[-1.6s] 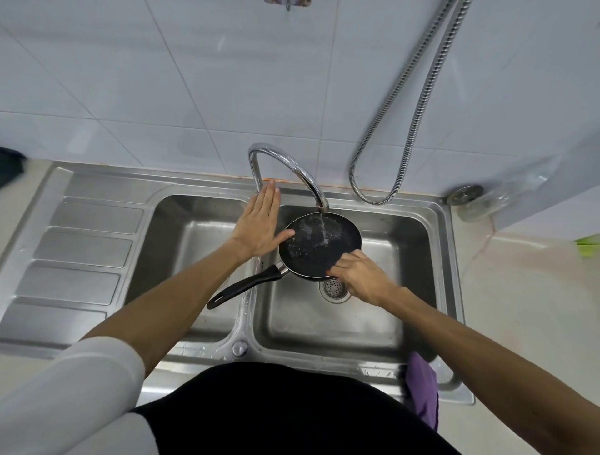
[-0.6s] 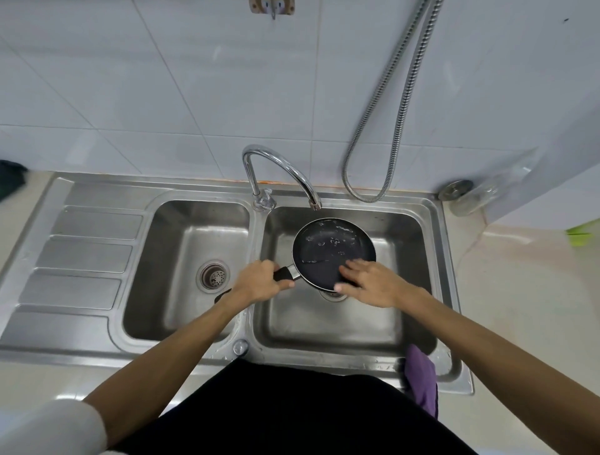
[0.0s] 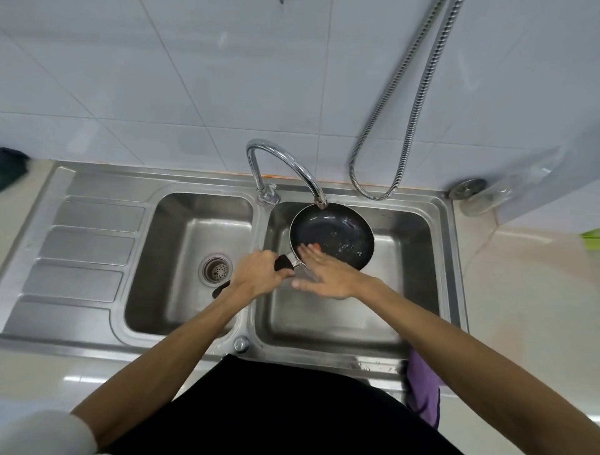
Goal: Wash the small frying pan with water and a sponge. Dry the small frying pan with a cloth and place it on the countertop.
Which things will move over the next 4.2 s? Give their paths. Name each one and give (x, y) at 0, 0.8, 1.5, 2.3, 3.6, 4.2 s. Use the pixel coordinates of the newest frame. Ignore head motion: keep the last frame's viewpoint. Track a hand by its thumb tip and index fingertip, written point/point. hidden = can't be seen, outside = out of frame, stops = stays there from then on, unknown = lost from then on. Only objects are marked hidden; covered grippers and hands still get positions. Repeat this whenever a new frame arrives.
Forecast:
small black frying pan: (331, 238) (333, 270) (346, 274) (344, 283) (366, 324) (374, 327)
orange sponge: (315, 249) (343, 255) (451, 214) (463, 243) stops
purple cloth: (424, 388) (424, 388) (424, 388) (424, 388) (447, 378) (457, 314)
left hand: (295, 269)/(275, 269) (298, 280)/(277, 269) (309, 282)/(288, 272) (306, 314)/(278, 313) (325, 369)/(299, 378) (329, 370)/(304, 379)
right hand: (294, 282)/(300, 248) (345, 282)/(338, 253) (459, 224)/(448, 218) (428, 358)/(439, 339) (453, 362)/(459, 358) (479, 299)/(478, 287)

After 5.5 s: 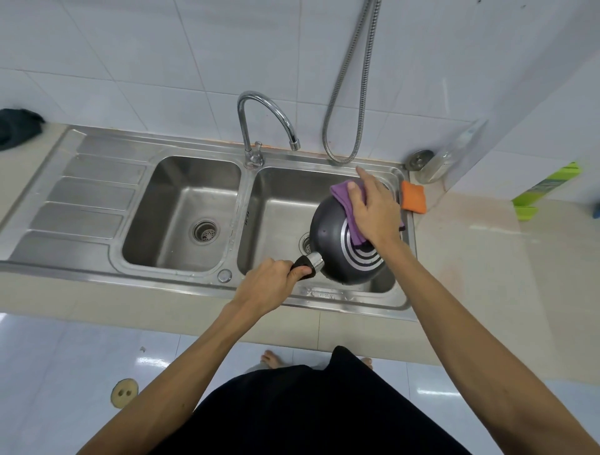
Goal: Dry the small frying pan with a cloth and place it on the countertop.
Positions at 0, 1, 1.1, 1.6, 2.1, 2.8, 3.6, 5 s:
small black frying pan: (345, 240) (342, 221) (341, 218) (346, 222) (344, 244) (329, 228) (344, 231) (354, 220)
purple cloth: (352, 208) (354, 229) (366, 229) (366, 230) (362, 210) (365, 211) (338, 196) (333, 224)
left hand: (307, 265)/(287, 280) (298, 244)/(289, 276) (295, 241)/(288, 274) (301, 244)/(296, 281) (298, 258)/(282, 281) (271, 252)/(256, 275) (289, 237)/(264, 258) (299, 224)/(278, 262)
right hand: (354, 182)/(357, 170) (321, 246)/(320, 220) (333, 247)/(338, 221) (316, 230)/(318, 210) (322, 201)/(323, 180) (368, 180)/(363, 175) (332, 168)/(330, 168) (353, 214)/(337, 203)

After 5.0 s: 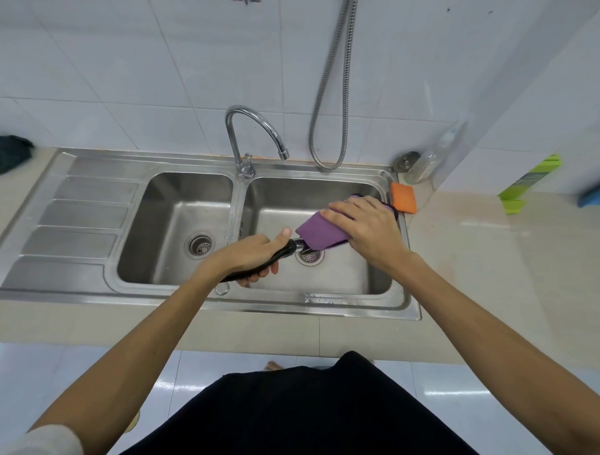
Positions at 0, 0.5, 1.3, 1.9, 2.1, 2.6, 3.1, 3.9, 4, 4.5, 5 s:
small black frying pan: (345, 223) (348, 270) (334, 253) (352, 246) (337, 236) (344, 254) (337, 246) (331, 263) (332, 257) (339, 256) (326, 250)
purple cloth: (325, 229) (322, 223) (324, 251) (326, 224) (314, 261) (341, 281) (331, 220) (326, 296) (327, 291) (329, 296) (332, 289)
left hand: (292, 231)/(273, 270) (291, 255)/(256, 262) (290, 268)/(257, 287) (306, 282)/(275, 287) (287, 267)/(256, 272) (288, 273)/(255, 278) (285, 282)/(255, 284) (279, 279)/(245, 281) (281, 276)/(248, 279) (290, 283)/(257, 290) (266, 279)/(242, 288)
right hand: (344, 218)/(328, 209) (323, 224)/(319, 213) (325, 273)/(327, 245) (310, 241)/(322, 214) (304, 279)/(299, 255) (340, 316)/(322, 286) (319, 244)/(319, 216) (337, 329)/(309, 292) (338, 323)/(312, 289) (339, 309)/(324, 286) (335, 311)/(323, 286)

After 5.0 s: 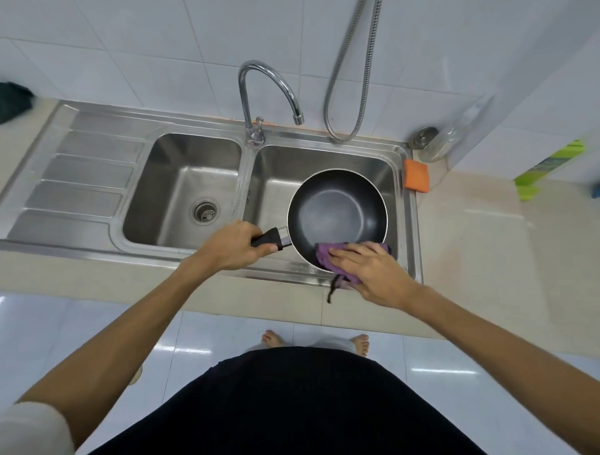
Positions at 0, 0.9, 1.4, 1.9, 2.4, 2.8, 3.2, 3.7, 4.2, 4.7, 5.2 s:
small black frying pan: (337, 220) (333, 244) (334, 227) (343, 235) (350, 210) (359, 219) (375, 222) (486, 223) (574, 259) outside outside
purple cloth: (341, 260) (349, 214) (326, 240) (351, 214) (326, 239) (402, 264) (391, 293) (403, 293) stops
left hand: (275, 246)/(251, 252) (282, 266)/(258, 271) (286, 256)/(262, 265) (293, 266)/(272, 273) (296, 247)/(274, 252) (313, 256)/(295, 263) (344, 277)/(339, 284) (468, 286)/(465, 294) (554, 309)/(540, 322) (584, 283)/(555, 269) outside/(584, 241)
right hand: (342, 282)/(331, 257) (345, 213)/(354, 207) (312, 263)/(320, 245) (335, 231)/(351, 209) (335, 253)/(328, 235) (414, 282)/(410, 264) (397, 325)/(392, 297) (463, 306)/(449, 313) (559, 322)/(531, 320) outside/(586, 301) outside

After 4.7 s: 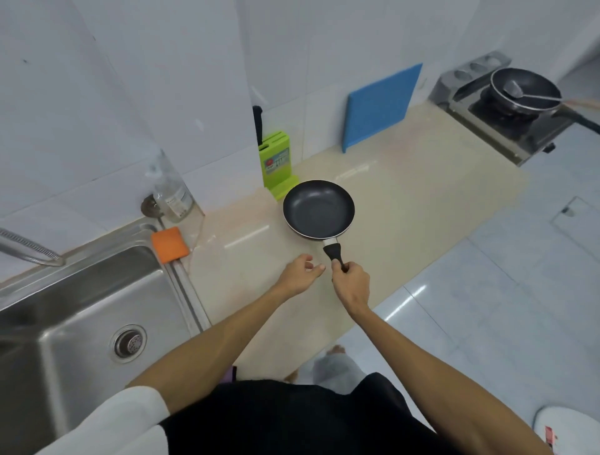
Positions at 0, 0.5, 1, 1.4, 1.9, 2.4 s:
small black frying pan: (319, 210) (343, 173) (347, 168) (342, 168) stops
left hand: (324, 265)/(311, 259) (345, 225)/(323, 216) (349, 217)/(325, 208) (346, 216)/(325, 210) (344, 223)/(323, 217) (346, 227)/(320, 220)
right hand: (337, 260)/(336, 277) (368, 218)/(372, 223) (371, 206)/(375, 210) (369, 204)/(373, 208) (371, 217)/(370, 215) (366, 211)/(371, 207)

